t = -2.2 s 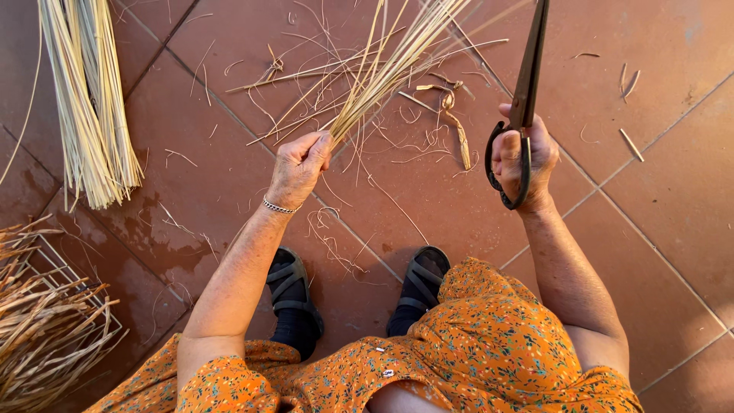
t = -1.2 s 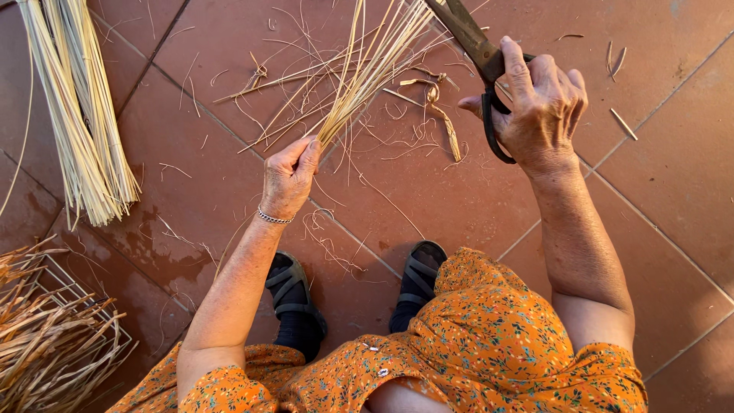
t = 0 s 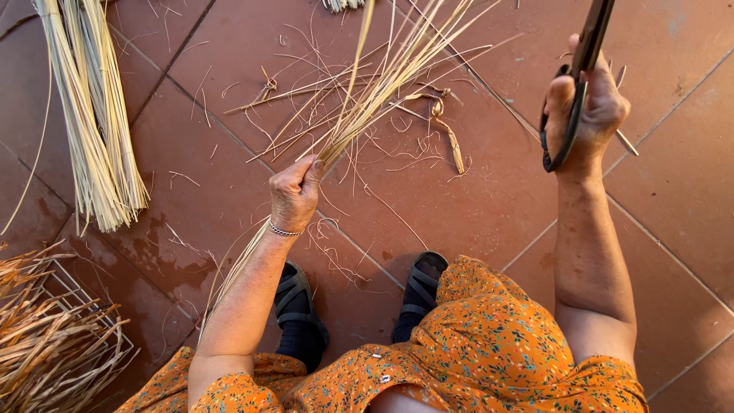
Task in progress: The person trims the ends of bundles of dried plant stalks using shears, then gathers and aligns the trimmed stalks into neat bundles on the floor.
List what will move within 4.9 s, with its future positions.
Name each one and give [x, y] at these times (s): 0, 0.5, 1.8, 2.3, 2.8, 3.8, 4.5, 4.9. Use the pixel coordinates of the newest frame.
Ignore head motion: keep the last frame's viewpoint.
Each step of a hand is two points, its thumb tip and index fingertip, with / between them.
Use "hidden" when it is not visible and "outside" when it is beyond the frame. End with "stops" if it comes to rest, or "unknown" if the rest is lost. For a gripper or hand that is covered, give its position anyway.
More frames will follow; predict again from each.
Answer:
large black-handled shears: [580, 67] [565, 59] [519, 133] stops
thin bundle of pale stalks: [350, 126] [357, 125] hidden [330, 182] [338, 142] [220, 267] [333, 106] [391, 121]
right hand: [558, 81]/[571, 44] [527, 78]/[580, 22] [398, 172]/[386, 136] unknown

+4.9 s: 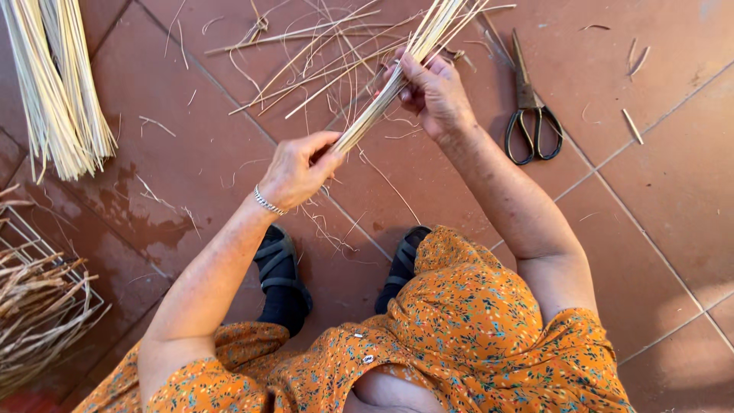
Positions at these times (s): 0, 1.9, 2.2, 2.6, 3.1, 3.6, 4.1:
thin bundle of pale stalks: [396, 83] [39, 103] [36, 102] hidden hidden hidden hidden
thick tied bundle of pale stalks: [55, 86] [55, 86] [55, 86] [55, 86] [55, 86] [72, 64] [134, 40]
left hand: [343, 160]/[339, 131] [84, 148]/[114, 156] [36, 99]/[36, 99] unknown

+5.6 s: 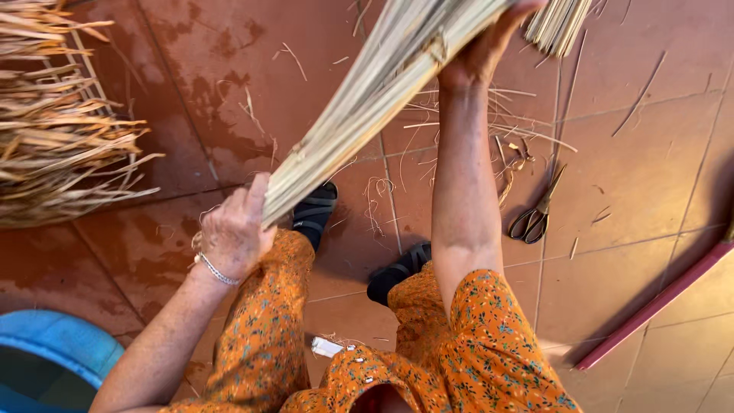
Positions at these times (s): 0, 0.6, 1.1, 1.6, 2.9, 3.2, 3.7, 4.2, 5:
thick tied bundle of pale stalks: [396, 69] [423, 373] hidden hidden hidden hidden hidden hidden hidden
left hand: [274, 225]/[267, 175] [242, 329]/[203, 262] [380, 334]/[360, 236] [331, 232]/[328, 242] outside outside [76, 247]/outside unknown

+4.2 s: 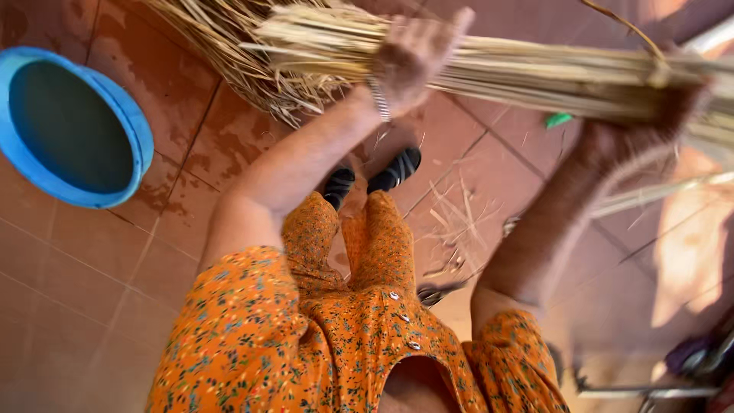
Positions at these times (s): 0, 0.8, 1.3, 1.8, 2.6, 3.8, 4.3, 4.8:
thick tied bundle of pale stalks: [573, 78] outside hidden outside outside outside outside outside
left hand: [442, 43]/outside [412, 62]/outside outside outside outside outside outside outside
right hand: [709, 83]/[702, 58] outside unknown

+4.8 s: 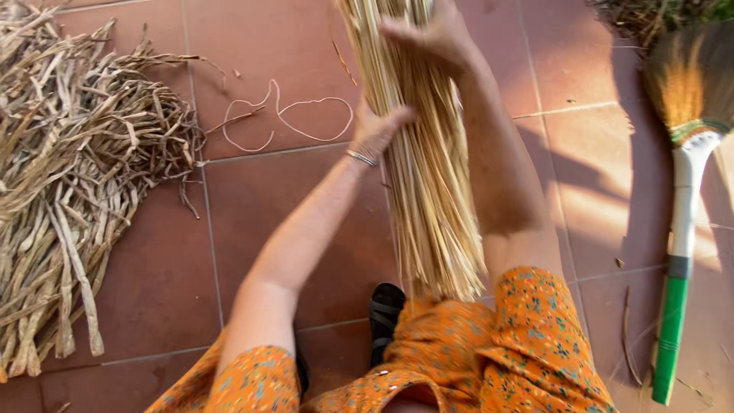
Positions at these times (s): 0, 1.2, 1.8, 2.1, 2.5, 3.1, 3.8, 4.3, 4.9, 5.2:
thick tied bundle of pale stalks: [413, 109] [343, 141] [315, 125] stops
broad bundle of pale stalks: hidden [390, 176] [417, 169] [409, 190] [409, 190] [409, 190] [401, 206] [302, 193] [322, 160] [322, 160]
slim tied bundle of pale stalks: hidden hidden hidden hidden [452, 217] [449, 203] [449, 203] [449, 203] [438, 185] [428, 176]
thin pale string: [281, 115] [281, 115] [262, 125] [214, 196] [44, 403] hidden hidden [655, 344] stops
left hand: [415, 109]/[392, 77] [373, 141]/[363, 128] [282, 97]/[286, 107] [157, 117]/[158, 123] [31, 401]/[18, 406] [327, 182]/[326, 184] [405, 176]/[354, 155] [299, 166]/[291, 164] [368, 161]/[347, 145] [411, 161]/[388, 169]
right hand: [377, 26]/outside [405, 180]/[424, 158] [433, 165]/[442, 161] [426, 183]/[442, 167] [423, 181]/[437, 176] [340, 237]/[337, 191] [621, 278]/[619, 270] [429, 208]/[445, 191] [438, 200]/[440, 210] [425, 200]/[423, 202]

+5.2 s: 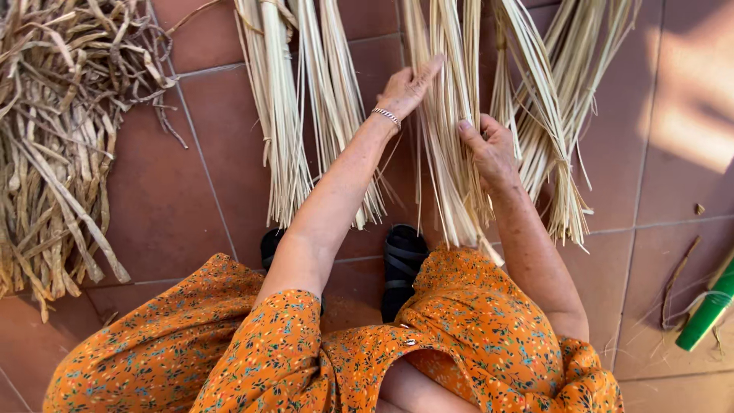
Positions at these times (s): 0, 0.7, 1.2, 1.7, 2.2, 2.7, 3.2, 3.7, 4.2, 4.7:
slim tied bundle of pale stalks: [468, 98] [416, 108] [428, 69] [375, 43] [388, 67] [368, 77] [354, 90] [367, 94] [407, 46] [472, 63]
curved tied bundle of pale stalks: [541, 92] [541, 92] [537, 53] [565, 40] [419, 67] [391, 63] [358, 62] [369, 78] [398, 21] [481, 37]
loose fanned bundle of pale stalks: [579, 69] [579, 69] [579, 69] [579, 69] [579, 69] [579, 69] [578, 72] [466, 70] [520, 72] [489, 60]
left hand: [448, 64]/[416, 72] [375, 94]/[356, 82] [444, 87]/[410, 37] [374, 27]/[387, 31] [400, 63]/[411, 89] [402, 74]/[394, 68] [378, 85]/[379, 88] [394, 101]/[383, 95] [427, 70]/[424, 58] [497, 91]/[470, 63]
right hand: [460, 122]/[457, 123] [422, 143]/[427, 128] [543, 128]/[560, 126] [543, 131]/[533, 134] [439, 175]/[454, 151] [538, 72]/[639, 49] [548, 79]/[570, 64] [436, 120]/[482, 88] [489, 102]/[499, 94] [441, 144]/[465, 111]

